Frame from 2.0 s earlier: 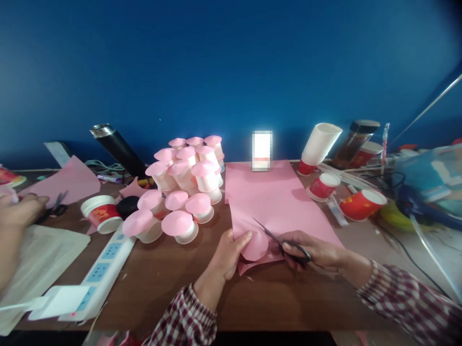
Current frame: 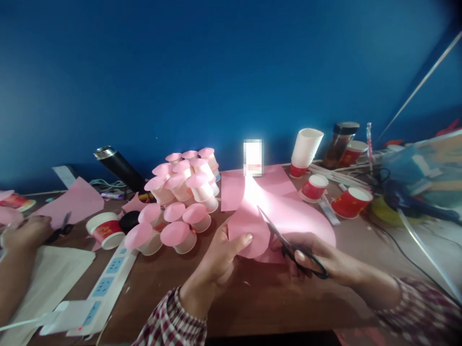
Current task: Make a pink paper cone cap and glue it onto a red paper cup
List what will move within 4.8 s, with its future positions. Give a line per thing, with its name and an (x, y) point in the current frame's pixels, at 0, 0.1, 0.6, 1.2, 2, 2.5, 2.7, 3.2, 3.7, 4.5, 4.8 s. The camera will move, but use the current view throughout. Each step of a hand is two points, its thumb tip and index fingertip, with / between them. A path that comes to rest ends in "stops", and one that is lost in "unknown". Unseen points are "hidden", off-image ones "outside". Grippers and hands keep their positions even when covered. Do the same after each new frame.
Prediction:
black-handled scissors: (287, 245) (290, 247) (289, 250) (290, 252) (291, 253) (282, 241) (279, 234) (278, 234) (278, 233) (303, 258) (301, 245)
pink paper circle: (252, 236) (254, 236) (256, 240) (256, 242) (258, 246) (253, 238) (250, 231) (251, 232) (250, 232) (237, 216) (236, 216)
large pink paper sheet: (292, 219) (295, 220) (287, 208) (299, 225) (314, 277) (306, 268) (302, 263) (301, 264) (305, 265) (316, 277) (312, 269)
left hand: (253, 234)/(252, 217) (255, 234)/(255, 218) (258, 238)/(259, 222) (258, 241)/(256, 219) (263, 248)/(266, 234) (260, 242)/(263, 227) (256, 234)/(257, 221) (256, 234)/(260, 220) (253, 237)/(260, 224) (241, 214)/(237, 209) (237, 215)/(232, 210)
right hand: (293, 254)/(275, 254) (294, 258)/(275, 251) (290, 266)/(275, 252) (290, 265)/(280, 259) (294, 264)/(292, 271) (281, 246)/(275, 250) (279, 241)/(273, 243) (277, 239)/(269, 238) (276, 237)/(270, 238) (320, 266)/(299, 249) (315, 256)/(298, 238)

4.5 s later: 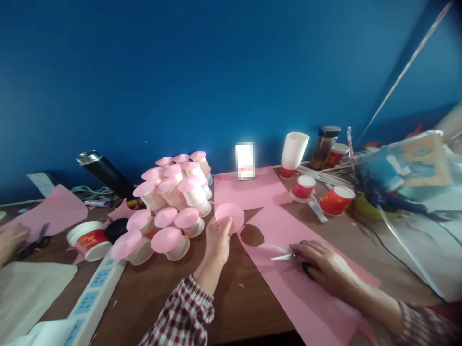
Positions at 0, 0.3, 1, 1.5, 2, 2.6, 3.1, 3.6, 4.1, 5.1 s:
black-handled scissors: (295, 257) (292, 244) (276, 212) (263, 206) (261, 206) (263, 203) (263, 208) (253, 218) stops
pink paper circle: (230, 218) (229, 219) (229, 220) (231, 210) (245, 212) (247, 210) (246, 213) (232, 211) stops
large pink paper sheet: (307, 274) (302, 266) (284, 236) (286, 228) stops
left hand: (233, 216)/(230, 212) (230, 217)/(225, 213) (229, 220)/(224, 214) (231, 208)/(228, 205) (249, 212)/(245, 204) (251, 214)/(252, 209) (251, 213)/(251, 209) (235, 208)/(231, 208) stops
right hand: (310, 263)/(291, 248) (305, 254)/(289, 238) (283, 221)/(276, 210) (259, 206)/(258, 197) (254, 214)/(253, 201) (255, 211)/(258, 199) (253, 213)/(256, 201) (248, 222)/(243, 215) (248, 223)/(244, 221) (248, 222)/(248, 224)

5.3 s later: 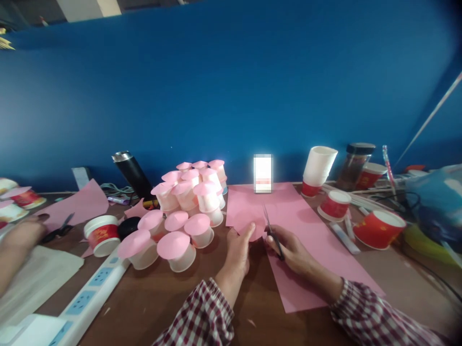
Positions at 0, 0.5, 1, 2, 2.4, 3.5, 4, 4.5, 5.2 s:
right hand: (266, 238)/(267, 244) (263, 240)/(258, 237) stops

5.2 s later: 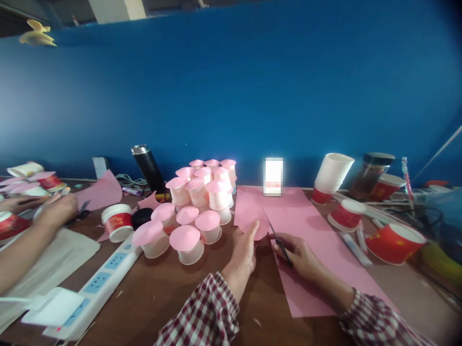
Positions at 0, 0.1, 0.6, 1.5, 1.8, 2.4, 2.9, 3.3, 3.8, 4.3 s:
left hand: (258, 219)/(252, 221) (258, 220)/(252, 221) (261, 221)/(254, 221) (259, 220)/(252, 221) (259, 221)/(252, 222) (260, 222)/(252, 222) (260, 221)/(254, 221) (268, 224)/(262, 222) (269, 224)/(264, 225) (268, 224)/(264, 226)
right hand: (272, 245)/(266, 237) (272, 245)/(265, 239) (274, 243)/(270, 246) (272, 243)/(268, 240) (273, 243)/(268, 241) (274, 245)/(272, 247) (273, 243)/(269, 244) (274, 241)/(268, 239) (275, 239)/(269, 235) (275, 240)/(268, 235)

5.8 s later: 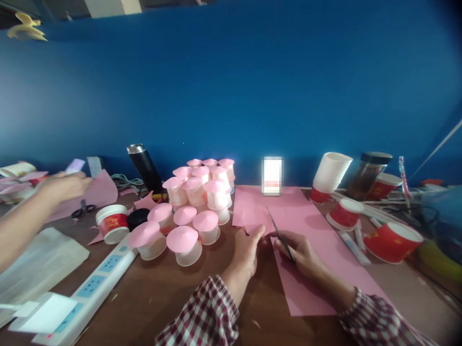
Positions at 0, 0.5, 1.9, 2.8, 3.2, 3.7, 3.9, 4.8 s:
black-handled scissors: (280, 236) (280, 235) (292, 227) (291, 228) (281, 235) stops
right hand: (274, 241)/(268, 236) (273, 241)/(268, 235) (282, 230)/(280, 223) (282, 234)/(280, 222) (277, 240)/(269, 235) stops

